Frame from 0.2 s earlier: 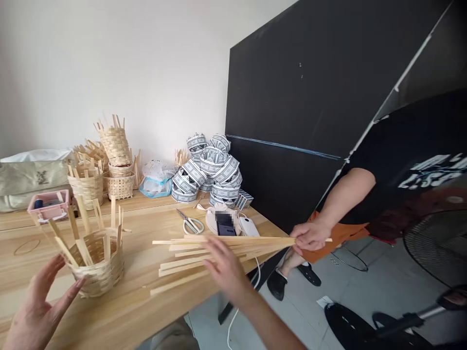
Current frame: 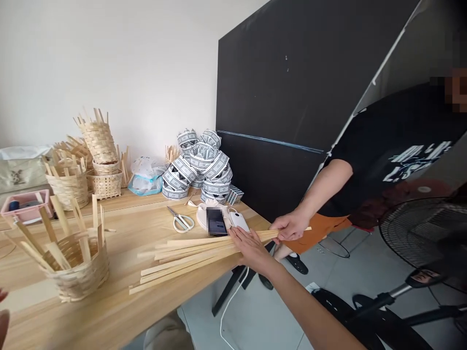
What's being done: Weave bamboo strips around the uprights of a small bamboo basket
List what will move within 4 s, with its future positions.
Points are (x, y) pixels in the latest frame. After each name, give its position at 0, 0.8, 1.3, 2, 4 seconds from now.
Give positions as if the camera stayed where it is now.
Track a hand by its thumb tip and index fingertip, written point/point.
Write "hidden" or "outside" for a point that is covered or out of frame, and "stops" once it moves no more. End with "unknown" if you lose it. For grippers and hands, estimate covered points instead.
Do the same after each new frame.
bundle of bamboo strips: (212, 253) (209, 162) outside outside outside
right hand: (243, 257)/(228, 230) (202, 314)/(206, 333) unknown

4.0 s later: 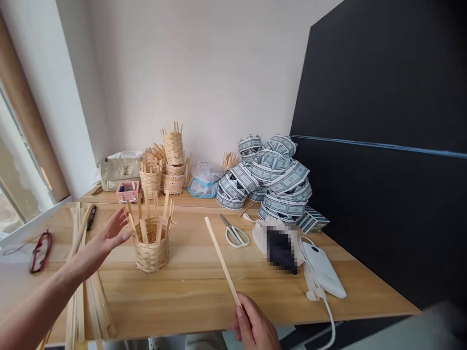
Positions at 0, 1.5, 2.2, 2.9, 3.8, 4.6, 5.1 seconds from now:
small unfinished bamboo basket: (152, 245) (162, 307) (169, 306) (171, 309) (171, 305) (169, 294) (173, 291)
single long bamboo strip: hidden (222, 274) (228, 282) (213, 262) (225, 273) (277, 295) (291, 303)
left hand: (132, 229)/(126, 206) (134, 318)/(160, 257) (143, 317)/(165, 256) (150, 302)/(173, 259) (151, 307)/(171, 252) (152, 293)/(173, 246) (157, 265)/(167, 236)

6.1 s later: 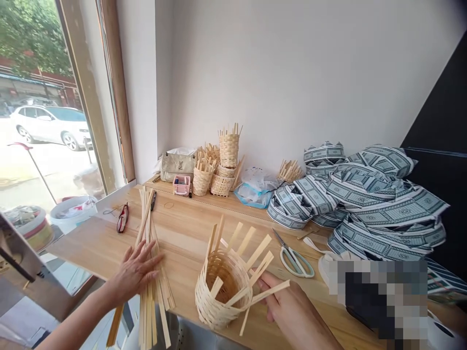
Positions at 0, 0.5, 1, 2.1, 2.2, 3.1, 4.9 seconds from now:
small unfinished bamboo basket: (223, 289) (221, 288) (224, 288) (221, 284) (221, 293) (219, 267) (226, 278)
bundle of bamboo strips: (144, 267) (147, 256) (150, 244) stops
single long bamboo strip: hidden hidden outside (409, 319) outside (171, 164) (168, 226)
left hand: (155, 269)/(163, 253) (163, 251)/(165, 233) (206, 309)/(213, 239) (202, 278)/(206, 230) (200, 263)/(213, 232) (217, 241)/(242, 265) unknown
right hand: (260, 281)/(243, 281) (261, 285)/(243, 279) (258, 284)/(249, 291) (290, 332)/(274, 334) (291, 295)/(275, 280) (250, 244)/(254, 256) (248, 271)/(250, 291)

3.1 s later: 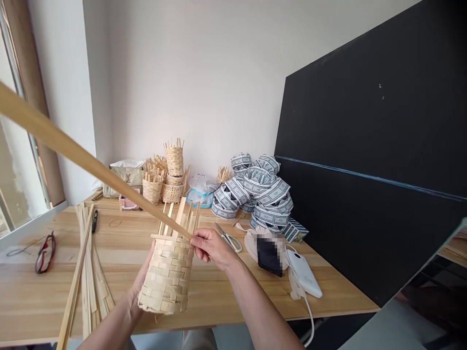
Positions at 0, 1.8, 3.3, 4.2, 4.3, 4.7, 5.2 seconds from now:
small unfinished bamboo basket: (169, 267) (174, 273) (171, 275) (168, 278) (168, 278) (167, 278) (165, 279)
single long bamboo strip: (113, 180) (113, 241) (109, 233) (96, 238) (95, 244) (91, 257) (88, 248)
right hand: (189, 236)/(194, 247) (191, 260)/(194, 276) (186, 270)/(188, 286) (182, 271)/(183, 286) (182, 271)/(183, 286) (179, 271)/(183, 288) (177, 273)/(181, 289)

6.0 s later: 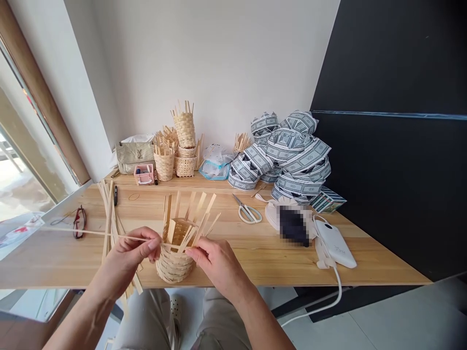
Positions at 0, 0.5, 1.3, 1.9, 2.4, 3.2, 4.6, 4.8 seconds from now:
small unfinished bamboo basket: (177, 251) (177, 242) (187, 241) (187, 237) (190, 233) (187, 232) (187, 226) (188, 226)
single long bamboo strip: (106, 234) (92, 248) (110, 254) (153, 255) (141, 297) (86, 253) (106, 218) (118, 214)
left hand: (160, 239)/(156, 250) (148, 245)/(147, 237) (176, 238)/(177, 232) (181, 249)/(180, 238) (172, 245)/(180, 235) (166, 238)/(174, 238) (163, 220)/(168, 227) (166, 220)/(171, 225)
right hand: (189, 249)/(191, 260) (182, 254)/(185, 260) (205, 238)/(196, 236) (202, 243)/(194, 246) (184, 252)/(181, 257) (183, 250)/(186, 261) (193, 229)/(205, 209) (195, 226)/(207, 209)

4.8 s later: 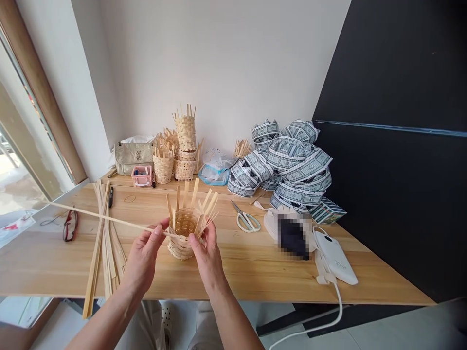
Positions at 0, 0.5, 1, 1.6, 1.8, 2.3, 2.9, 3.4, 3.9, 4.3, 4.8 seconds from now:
small unfinished bamboo basket: (183, 233) (182, 237) (181, 239) (184, 238) (186, 239) (186, 239) (187, 239) (183, 239) (187, 239) (185, 239) (192, 241)
single long bamboo strip: (109, 219) (93, 219) (92, 232) (90, 248) (126, 256) (93, 291) (108, 219) (104, 233) (102, 238) (102, 243) (92, 282)
right hand: (191, 234)/(204, 215) (198, 232)/(203, 214) (198, 234)/(195, 218) (195, 239)/(187, 235) (192, 239)/(189, 242) (184, 244)/(193, 254) (190, 236)/(194, 249) (190, 240)/(189, 247) (203, 237)/(205, 220) (201, 231)/(195, 215) (190, 247)/(180, 239)

